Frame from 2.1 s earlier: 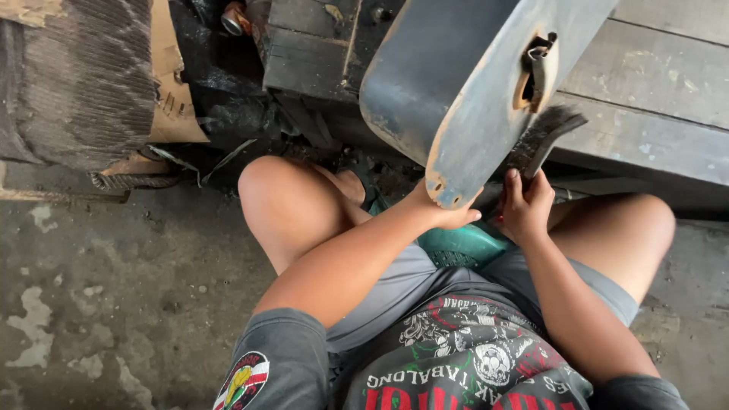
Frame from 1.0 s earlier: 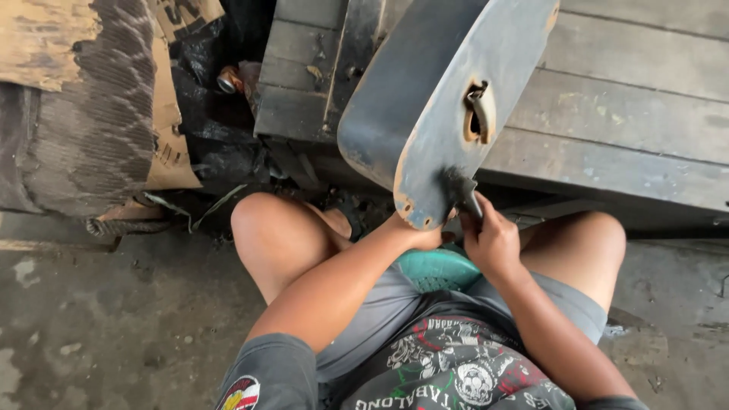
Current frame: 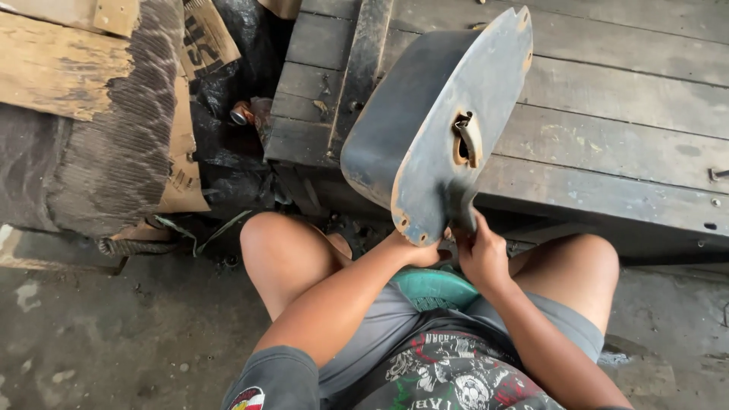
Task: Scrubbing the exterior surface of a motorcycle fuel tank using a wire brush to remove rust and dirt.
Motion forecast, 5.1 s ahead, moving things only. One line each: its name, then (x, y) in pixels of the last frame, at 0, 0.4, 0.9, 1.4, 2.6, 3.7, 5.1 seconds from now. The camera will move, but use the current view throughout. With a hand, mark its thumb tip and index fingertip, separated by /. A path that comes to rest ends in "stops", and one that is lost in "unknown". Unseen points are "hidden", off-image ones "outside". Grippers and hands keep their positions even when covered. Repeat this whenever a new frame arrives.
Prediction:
wire brush with dark handle: (461, 208) (457, 207) (448, 199) (445, 218) (428, 220) (441, 233) (423, 237)
left hand: (458, 258)/(442, 243) (459, 282)/(441, 267) (437, 269)/(427, 256) (440, 244)/(419, 251) (461, 244)/(449, 241) (459, 252)/(445, 252) (456, 270)/(440, 268)
right hand: (458, 232)/(467, 208) (461, 235)/(476, 199) (456, 233)/(466, 199) (452, 246)/(456, 215) (439, 244)/(439, 214) (448, 251)/(453, 227) (438, 264)/(440, 240)

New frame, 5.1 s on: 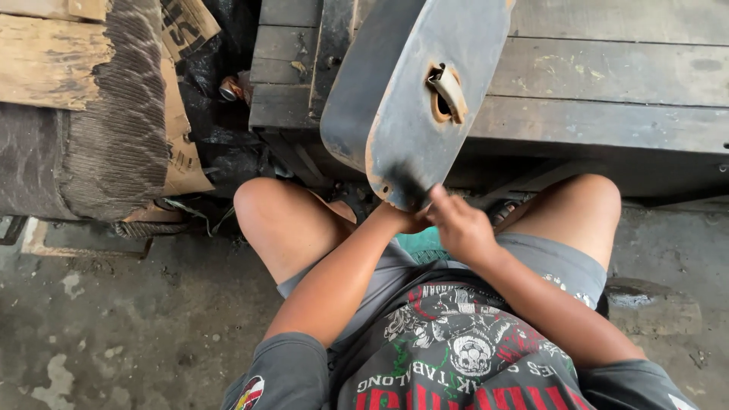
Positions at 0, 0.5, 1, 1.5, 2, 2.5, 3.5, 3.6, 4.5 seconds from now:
wire brush with dark handle: (415, 189) (417, 185) (430, 175) (428, 181) (438, 171) (442, 170) (431, 167) (431, 167) (439, 166)
left hand: (448, 217)/(434, 218) (448, 219)/(433, 220) (446, 225)/(431, 225) (444, 227)/(428, 228) (442, 230)/(426, 230) (439, 233)/(423, 234) (503, 396)/(548, 376) (504, 403)/(550, 385) (487, 360)/(525, 353)
right hand: (433, 215)/(432, 190) (437, 212)/(434, 186) (443, 206)/(445, 178) (442, 208)/(444, 182) (447, 204)/(453, 177) (449, 204)/(458, 175) (442, 202)/(449, 170) stops

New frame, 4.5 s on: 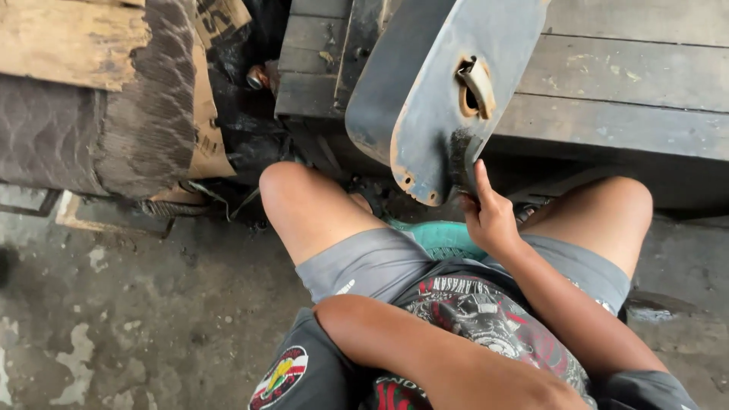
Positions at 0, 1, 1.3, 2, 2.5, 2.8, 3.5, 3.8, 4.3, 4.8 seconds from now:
wire brush with dark handle: (465, 164) (450, 176) (454, 174) (460, 168) (451, 179) (460, 173) (456, 174) (452, 174) (466, 160) (479, 154)
left hand: (504, 361)/(544, 357) (508, 302)/(515, 287) (488, 265)/(479, 254) (491, 260)/(475, 249) (491, 264)/(473, 249) (493, 265)/(472, 249) (491, 264)/(469, 251) (491, 265)/(469, 252) (491, 262)/(476, 245) (487, 266)/(477, 250)
right hand: (468, 199)/(481, 168) (476, 203)/(465, 175) (473, 198)/(471, 171) (471, 196)/(477, 167) (469, 203)/(471, 179) (472, 203)/(475, 179) (471, 202)/(473, 176) (468, 203)/(470, 178) (475, 190)/(483, 159) (485, 190)/(496, 160)

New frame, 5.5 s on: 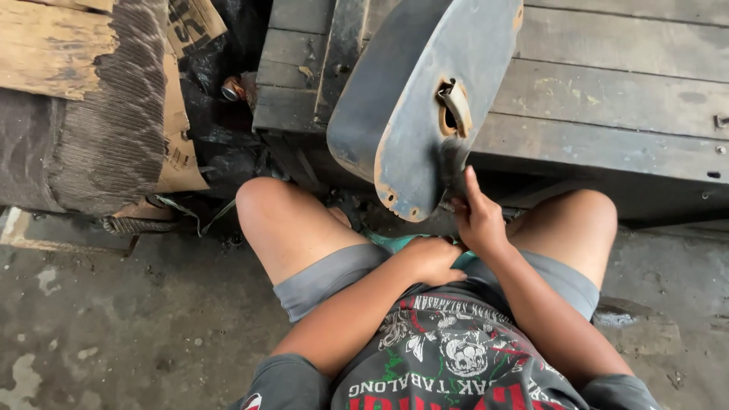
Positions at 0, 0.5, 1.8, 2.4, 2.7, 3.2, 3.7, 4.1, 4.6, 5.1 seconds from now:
wire brush with dark handle: (454, 170) (439, 183) (438, 187) (464, 165) (454, 176) (460, 170) (455, 177) (464, 172) stops
right hand: (460, 202)/(470, 172) (449, 212)/(454, 184) (449, 218)/(453, 191) (466, 199)/(479, 167) (460, 204)/(468, 177) (465, 201)/(474, 172) (458, 206)/(469, 176) (461, 202)/(476, 170) stops

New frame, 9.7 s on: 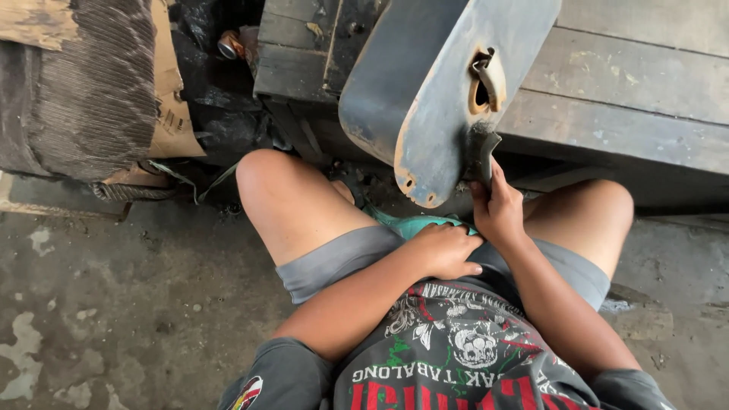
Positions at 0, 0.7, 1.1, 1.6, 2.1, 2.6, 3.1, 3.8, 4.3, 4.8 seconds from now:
right hand: (479, 182)/(486, 152) (480, 183)/(486, 154) (479, 182)/(486, 155) (477, 181)/(484, 157) (480, 181)/(481, 162) (480, 180)/(479, 170) (483, 178)/(487, 156) (477, 181)/(482, 161) (483, 176)/(489, 156) (475, 183)/(482, 161)

